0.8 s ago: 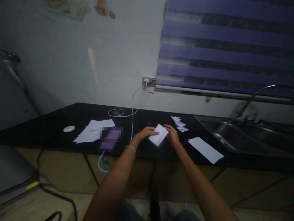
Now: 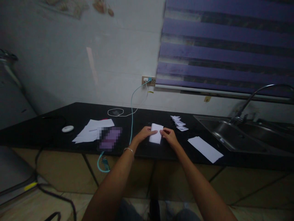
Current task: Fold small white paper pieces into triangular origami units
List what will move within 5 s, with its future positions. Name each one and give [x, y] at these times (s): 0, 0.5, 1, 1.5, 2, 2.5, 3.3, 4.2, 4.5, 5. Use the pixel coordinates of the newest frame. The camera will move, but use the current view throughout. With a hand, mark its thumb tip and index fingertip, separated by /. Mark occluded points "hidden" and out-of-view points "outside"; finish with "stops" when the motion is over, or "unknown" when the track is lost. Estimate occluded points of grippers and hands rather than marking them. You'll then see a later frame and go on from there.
left hand: [159, 132]/[158, 132] [160, 134]/[159, 133] [160, 134]/[158, 134] [160, 134]/[158, 134] [159, 131]/[157, 135] [157, 129]/[154, 139] [158, 130]/[154, 139] [156, 127]/[154, 136] [155, 126]/[155, 135] [154, 125]/[154, 134]

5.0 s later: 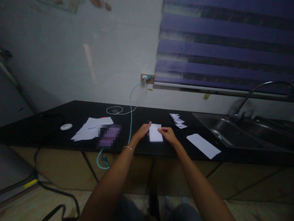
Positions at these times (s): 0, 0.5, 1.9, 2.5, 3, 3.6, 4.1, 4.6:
left hand: [153, 123]/[153, 131] [152, 129]/[154, 127] [156, 127]/[153, 133] [156, 128]/[154, 131] [157, 129]/[152, 137] [156, 127]/[151, 135] [159, 131]/[155, 136] [158, 130]/[154, 134]
right hand: [158, 129]/[158, 134] [159, 129]/[158, 126] [161, 128]/[159, 122] [158, 129]/[160, 132] [159, 128]/[161, 130] [158, 129]/[159, 135] [158, 130]/[157, 132] [157, 131]/[156, 134]

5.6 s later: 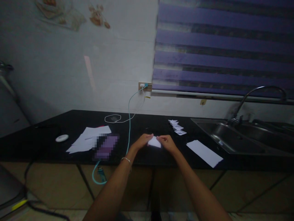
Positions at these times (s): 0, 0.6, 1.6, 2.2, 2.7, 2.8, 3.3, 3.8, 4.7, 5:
white paper sheet: [154, 142] [155, 139] [158, 139] [158, 139] [157, 140] [157, 140] [157, 138] stops
left hand: [155, 134]/[153, 143] [153, 132]/[150, 143] [153, 138]/[154, 136] [154, 139]/[155, 135] [155, 136]/[154, 138] [155, 136]/[154, 137] [155, 137]/[154, 137] [154, 137]/[156, 136] [155, 140]/[156, 140] [157, 140]/[157, 142]
right hand: [157, 137]/[158, 144] [158, 136]/[158, 141] [159, 135]/[157, 135] [159, 135]/[158, 136] [158, 136]/[156, 137] [158, 136]/[156, 136] [156, 139]/[155, 137] [157, 137]/[156, 138] stops

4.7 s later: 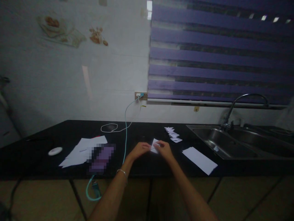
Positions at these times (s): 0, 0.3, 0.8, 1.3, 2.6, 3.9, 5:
left hand: [151, 149]/[152, 149] [153, 149]/[153, 151] [152, 151]/[151, 151] [152, 151]/[151, 152] [151, 144]/[152, 147] [150, 146]/[151, 149] [147, 143]/[150, 147]

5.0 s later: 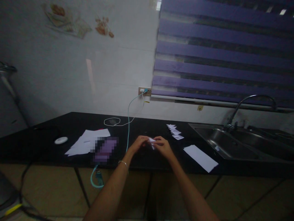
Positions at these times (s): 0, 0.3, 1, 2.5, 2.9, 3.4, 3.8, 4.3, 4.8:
right hand: [153, 144]/[152, 143] [153, 146]/[152, 145] [158, 144]/[153, 139] [153, 144]/[153, 146] [155, 142]/[154, 146] [155, 142]/[154, 144] [154, 142]/[154, 145] [155, 143]/[154, 148] [154, 145]/[154, 148]

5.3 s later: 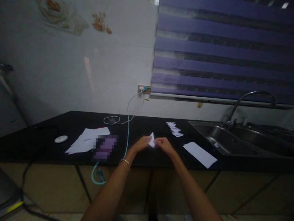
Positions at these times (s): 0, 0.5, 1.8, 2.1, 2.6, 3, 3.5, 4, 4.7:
white paper sheet: [152, 141] [151, 142] [152, 146] [151, 144] [150, 144] [153, 141] [153, 146] [152, 147] [151, 142]

